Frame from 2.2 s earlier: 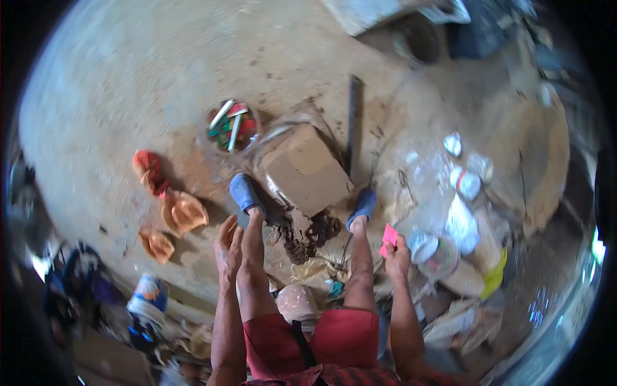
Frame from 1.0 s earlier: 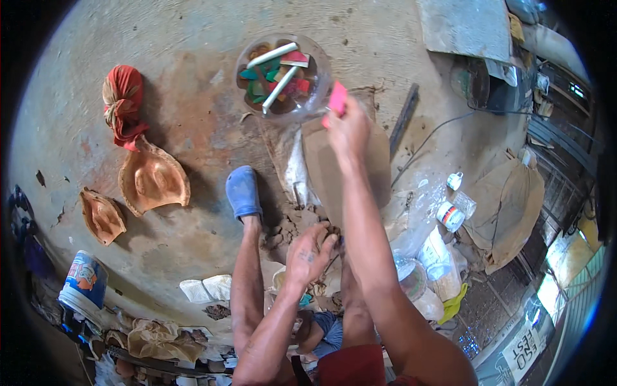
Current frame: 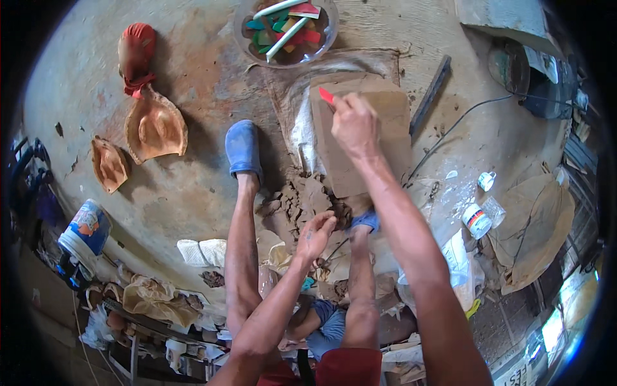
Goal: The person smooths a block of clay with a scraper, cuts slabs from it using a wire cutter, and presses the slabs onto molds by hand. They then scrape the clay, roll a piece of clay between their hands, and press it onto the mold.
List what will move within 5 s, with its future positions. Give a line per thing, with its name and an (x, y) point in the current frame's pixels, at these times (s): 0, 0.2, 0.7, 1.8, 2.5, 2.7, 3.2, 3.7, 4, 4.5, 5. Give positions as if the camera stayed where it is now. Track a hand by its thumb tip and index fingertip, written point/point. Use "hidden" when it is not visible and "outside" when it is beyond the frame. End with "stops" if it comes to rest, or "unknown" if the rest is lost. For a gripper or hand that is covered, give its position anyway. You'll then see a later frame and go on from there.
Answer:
pink plastic scraper: (328, 96) (317, 110) (339, 86) (364, 75) (393, 164) (330, 178) (401, 185) (312, 109) (326, 200) (244, 103) (244, 103)
long dark bow wire cutter: (429, 96) (429, 96) (429, 96) (429, 96) (429, 96) (429, 96) (429, 96) (429, 96) (429, 96) (429, 96) (459, 142)
left hand: (334, 217)/(333, 212) (322, 191)/(339, 197) (318, 192)/(352, 183) (349, 188)/(373, 181) (339, 191)/(343, 195) (314, 186)/(334, 184) (316, 178)/(335, 180) (309, 185)/(331, 188) (297, 194)/(333, 187) (269, 213)/(279, 207) (330, 227)/(324, 213)
right hand: (335, 109)/(331, 101) (336, 126)/(332, 117) (362, 116)/(359, 106) (404, 116)/(399, 105) (402, 183)/(403, 175) (353, 196)/(355, 186) (405, 183)/(405, 183) (334, 123)/(335, 122) (340, 211)/(338, 206) (406, 134)/(408, 138) (434, 152)/(432, 149)

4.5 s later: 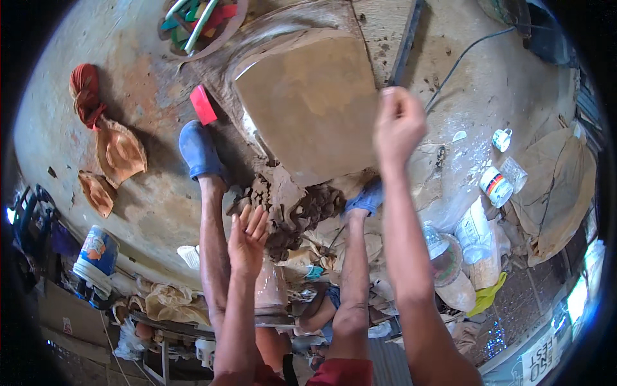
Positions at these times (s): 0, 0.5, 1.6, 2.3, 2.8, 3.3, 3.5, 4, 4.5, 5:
long dark bow wire cutter: (407, 43) (437, 88) hidden hidden hidden hidden hidden hidden hidden hidden
left hand: (234, 216)/(251, 205) (298, 226)/(295, 208) unknown
right hand: (381, 96)/(386, 100) (432, 115)/(430, 112) unknown

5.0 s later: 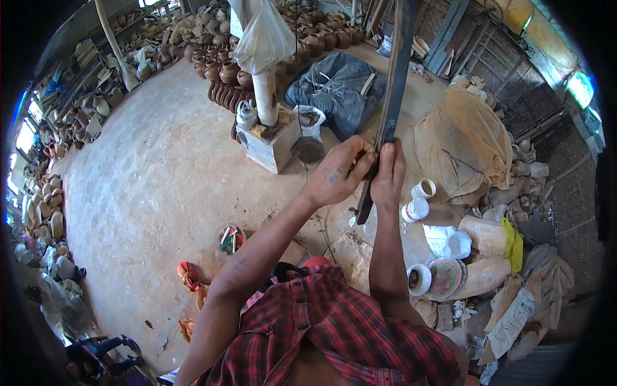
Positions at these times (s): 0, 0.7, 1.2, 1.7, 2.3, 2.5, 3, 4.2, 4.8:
long dark bow wire cutter: (392, 96) (394, 104) (307, 257) (272, 249) (262, 253) (262, 254) (263, 255) (266, 253) (273, 255)
left hand: (369, 158)/(368, 161) (319, 205)/(317, 186) (269, 290)/(258, 267) (252, 274)/(247, 267) (249, 277)/(245, 270) (247, 278)/(244, 270) (248, 279)/(246, 273) (248, 277)/(246, 272) (255, 281)/(253, 276)
right hand: (391, 142)/(376, 145) (382, 149)/(380, 152) (335, 251)/(336, 238) (300, 228)/(298, 219) (287, 221)/(278, 221) (287, 223)/(278, 223) (288, 224)/(279, 225) (291, 225)/(286, 225) (296, 225)/(290, 224)

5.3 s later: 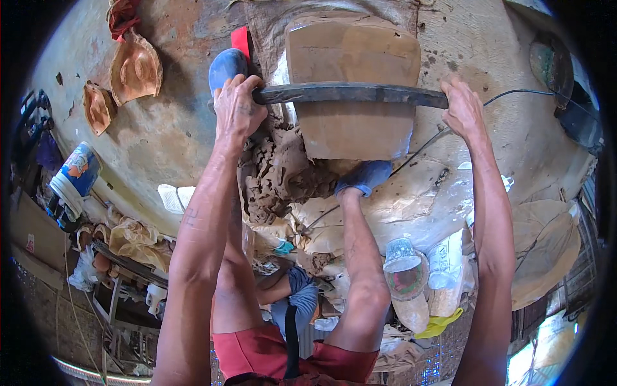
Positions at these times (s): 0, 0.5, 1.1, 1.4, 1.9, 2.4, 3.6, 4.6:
long dark bow wire cutter: (345, 92) (357, 120) (361, 164) (356, 171) (361, 200) (495, 203) (499, 206) (449, 29)
left hand: (254, 105)/(261, 87) (271, 126)/(278, 110) (283, 156)/(290, 142) (283, 164)/(291, 145) (283, 177)/(300, 149) (422, 266)/(413, 254) (428, 180)/(425, 172) (301, 178)/(298, 157)
right hand: (449, 107)/(446, 93) (449, 141)/(447, 128) (431, 187)/(433, 173) (424, 196)/(426, 182) (408, 229)/(411, 218) (391, 253)/(385, 253) (394, 253)/(397, 252) (365, 147)/(354, 148)

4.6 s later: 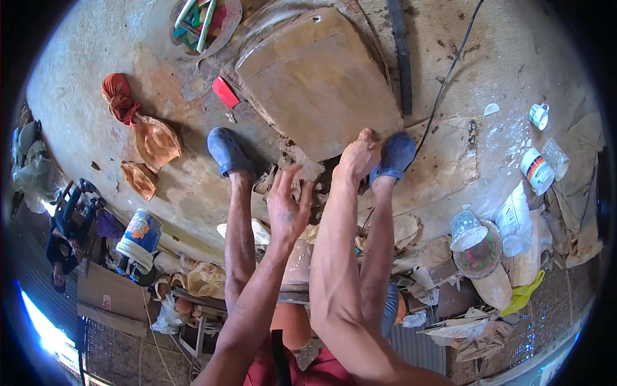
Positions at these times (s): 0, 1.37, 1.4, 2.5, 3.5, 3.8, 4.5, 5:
pink plastic scraper: (226, 93) (226, 93) (226, 93) (226, 93) (207, 23) outside (330, 15) (266, 60)
thin clay slab: (318, 85) (141, 210) (142, 208) (154, 145) (156, 140) stops
left hand: (310, 184)/(301, 166) (159, 239)/(161, 220) (159, 231)/(161, 214) (156, 150)/(150, 146) (195, 230)/(193, 205) (272, 215)/(272, 197) (295, 200)/(298, 187) (297, 194)/(300, 184)
right hand: (368, 132)/(363, 137) (221, 177)/(228, 160) (210, 176)/(216, 161) (172, 118)/(179, 106) (203, 29)/(210, 25) outside (330, 33)/(332, 26) (277, 62)/(268, 54)

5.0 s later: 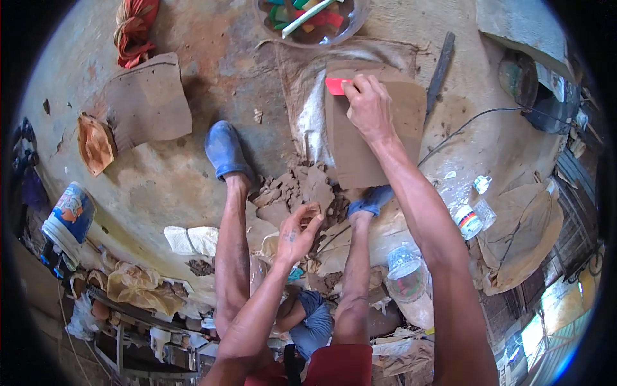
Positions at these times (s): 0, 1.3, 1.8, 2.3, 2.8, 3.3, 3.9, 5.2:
pink plastic scraper: (337, 87) (386, 105) (416, 91) (401, 183) (345, 178) (417, 177) (332, 118) (350, 144)
long dark bow wire cutter: (439, 77) (439, 77) (439, 77) (439, 77) (439, 77) (439, 77) (439, 77) (436, 134)
left hand: (319, 217)/(314, 207) (314, 213)/(309, 205) (319, 211)/(313, 203) (319, 212)/(314, 205) (314, 209)/(312, 200) (306, 198)/(305, 191) (298, 198)/(297, 188) (363, 200)/(358, 182)
right hand: (352, 96)/(346, 84) (396, 119)/(392, 109) (419, 108)/(414, 98) (399, 190)/(396, 182) (344, 189)/(347, 180) (411, 174)/(409, 177) (345, 130)/(340, 117) (431, 166)/(421, 168)

